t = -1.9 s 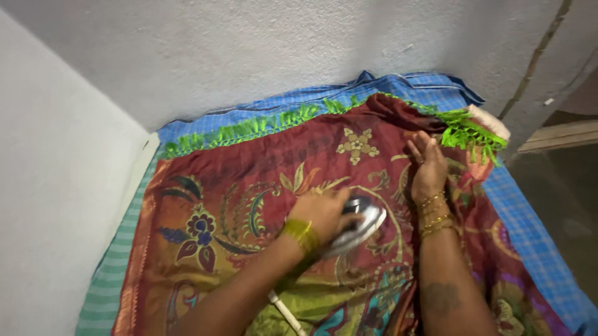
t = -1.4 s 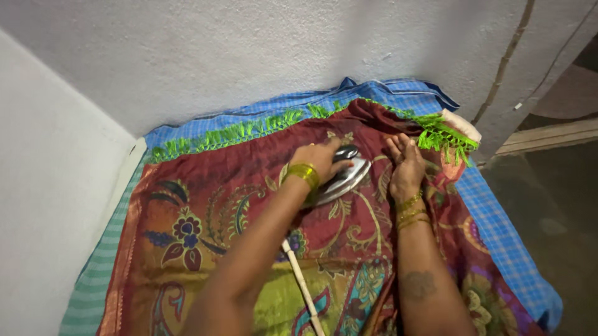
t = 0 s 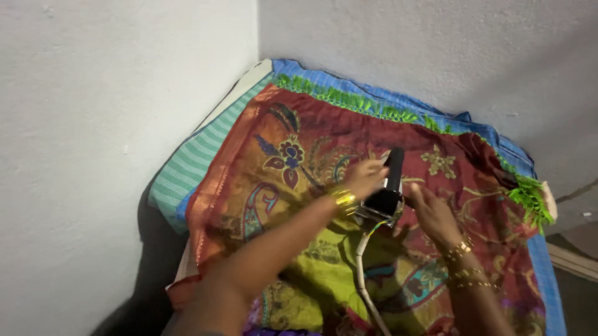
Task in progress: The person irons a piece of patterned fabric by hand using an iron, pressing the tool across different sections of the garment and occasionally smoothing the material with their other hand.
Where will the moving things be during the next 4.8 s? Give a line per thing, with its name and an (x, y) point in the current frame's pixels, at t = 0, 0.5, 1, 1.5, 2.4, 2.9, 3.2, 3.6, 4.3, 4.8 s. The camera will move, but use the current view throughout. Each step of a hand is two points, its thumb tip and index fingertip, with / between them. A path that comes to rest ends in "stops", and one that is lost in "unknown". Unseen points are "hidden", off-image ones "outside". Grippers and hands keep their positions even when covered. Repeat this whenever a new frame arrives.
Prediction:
steel iron with black handle: (384, 191) (368, 183) (412, 213) (409, 251) (335, 247) (305, 239) (259, 221) (361, 239) (292, 227) (290, 228)
red and yellow patterned fabric with green fringe: (346, 215) (336, 221) (335, 221) (337, 226) (339, 218) (338, 216) (348, 221) (339, 217) stops
left hand: (390, 168)/(386, 162) (226, 213)/(190, 186) (210, 225)/(169, 200) (170, 225)/(155, 205) (226, 183)/(214, 181) (221, 167)/(213, 171) (232, 177)/(217, 177) (226, 175)/(213, 172) (228, 179)/(221, 160) (218, 176)/(210, 162)
right hand: (415, 189)/(414, 188) (370, 165)/(386, 161) (434, 206)/(437, 198) (414, 240)/(435, 231) (337, 236)/(358, 226) (297, 227)/(315, 211) (247, 206)/(270, 186) (353, 224)/(379, 222) (277, 216)/(293, 192) (274, 211)/(294, 194)

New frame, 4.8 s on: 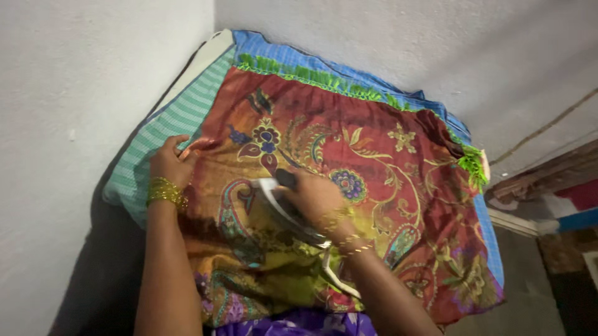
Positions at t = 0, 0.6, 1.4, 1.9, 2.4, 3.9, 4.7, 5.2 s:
steel iron with black handle: (290, 207) (405, 219) (262, 180) (232, 202) (267, 150) (319, 125) (227, 143) (263, 77)
red and yellow patterned fabric with green fringe: (327, 194) (321, 198) (324, 201) (317, 209) (322, 200) (316, 147) (312, 133) (312, 133)
left hand: (198, 153)/(187, 137) (194, 145)/(197, 130) (192, 147)/(196, 138) (184, 141)/(185, 133) (192, 150)/(190, 138) (227, 85)/(230, 77) (222, 68)/(226, 69) (207, 51)/(215, 60)
right hand: (275, 191)/(291, 172) (403, 200)/(422, 198) (246, 161)/(272, 150) (216, 185)/(244, 171) (253, 122)/(279, 116) (311, 100)/(330, 101) (215, 133)/(237, 120) (248, 48)/(272, 50)

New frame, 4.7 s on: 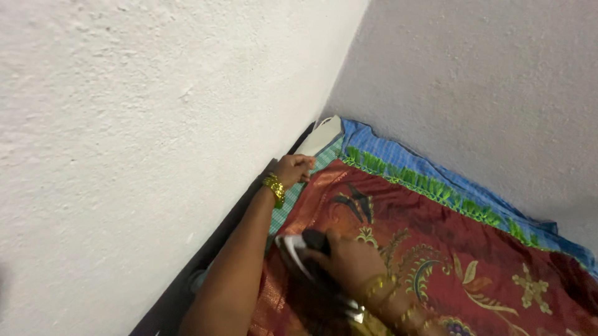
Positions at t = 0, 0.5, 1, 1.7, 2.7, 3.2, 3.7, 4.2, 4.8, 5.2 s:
steel iron with black handle: (316, 266) (355, 182) (334, 248) (325, 266) (353, 187) (455, 246) (464, 258) (361, 203) (456, 257) (534, 306)
left hand: (313, 164)/(315, 163) (303, 147)/(308, 155) (309, 149)/(311, 159) (320, 156)/(318, 156) (308, 180)/(314, 164) (306, 181)/(311, 163) (317, 186)/(320, 173) (315, 181)/(323, 156) (306, 183)/(311, 162) (305, 181)/(309, 159)
right hand: (306, 254)/(330, 237) (347, 153)/(369, 155) (328, 234)/(345, 219) (317, 257)/(332, 224) (350, 161)/(370, 165) (458, 217)/(469, 227) (464, 226)/(480, 239) (357, 174)/(374, 179) (464, 230)/(475, 242) (544, 278)/(564, 281)

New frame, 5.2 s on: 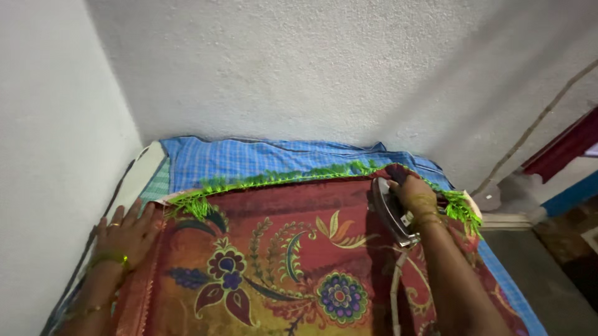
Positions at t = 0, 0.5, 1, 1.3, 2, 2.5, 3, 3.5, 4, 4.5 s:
steel iron with black handle: (394, 207) (334, 234) (308, 199) (306, 196) (276, 232) (316, 280) (411, 275) (299, 313) outside (413, 298)
red and yellow patterned fabric with green fringe: (313, 275) (296, 268) (299, 241) (296, 302) stops
left hand: (157, 228)/(149, 203) (188, 229)/(186, 222) (208, 189)/(204, 168) (220, 215)/(215, 189) (208, 236)/(197, 211) (201, 240)/(191, 213) (201, 238)/(189, 210) (198, 240)/(183, 211) (189, 247)/(179, 219) (196, 245)/(186, 217)
right hand: (389, 183)/(402, 176) (324, 219)/(340, 210) (295, 182)/(308, 171) (292, 176)/(308, 170) (260, 210)/(278, 201) (304, 258)/(324, 245) (405, 260)/(419, 245) (288, 316)/(299, 277) outside/(257, 323) (404, 278)/(425, 271)

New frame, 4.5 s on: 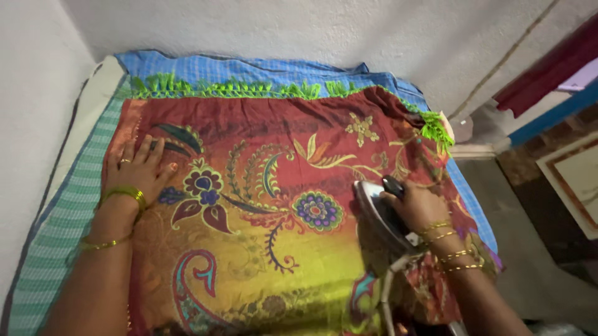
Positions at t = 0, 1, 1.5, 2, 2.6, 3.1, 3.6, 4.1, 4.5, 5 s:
steel iron with black handle: (389, 215) (340, 138) (284, 154) (274, 136) (200, 213) (224, 130) (343, 132) (349, 149) (300, 212) (375, 192)
left hand: (175, 167)/(161, 137) (170, 160)/(152, 130) (166, 158)/(148, 129) (155, 153)/(142, 127) (134, 141)/(135, 124) (160, 162)/(141, 133) (158, 161)/(141, 133) stops
right hand: (382, 197)/(402, 191) (333, 120)/(350, 109) (273, 143)/(295, 126) (258, 118)/(273, 105) (181, 205)/(197, 175) (202, 102)/(229, 97) (334, 104)/(342, 95) (341, 131)/(356, 119) (292, 205)/(314, 190) (372, 178)/(392, 170)

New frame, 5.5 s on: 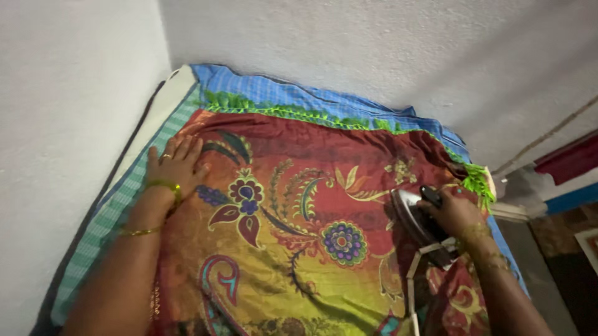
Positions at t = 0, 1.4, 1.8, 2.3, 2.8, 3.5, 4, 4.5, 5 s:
steel iron with black handle: (422, 224) (235, 284) (255, 185) (376, 174) (359, 202) (294, 205) (305, 243) (400, 261) outside
left hand: (208, 167)/(198, 139) (197, 160)/(189, 139) (203, 165)/(196, 142) (207, 168)/(198, 141) (204, 169)/(194, 143) (209, 169)/(198, 141) (208, 170)/(199, 142) (204, 176)/(191, 142) (203, 163)/(176, 145)
right hand: (421, 205)/(445, 190) (228, 283)/(246, 242) (239, 161)/(264, 149) (370, 146)/(391, 147) (354, 187)/(372, 174) (281, 184)/(302, 173) (294, 234)/(315, 214) (396, 248)/(412, 230) outside/(439, 327)

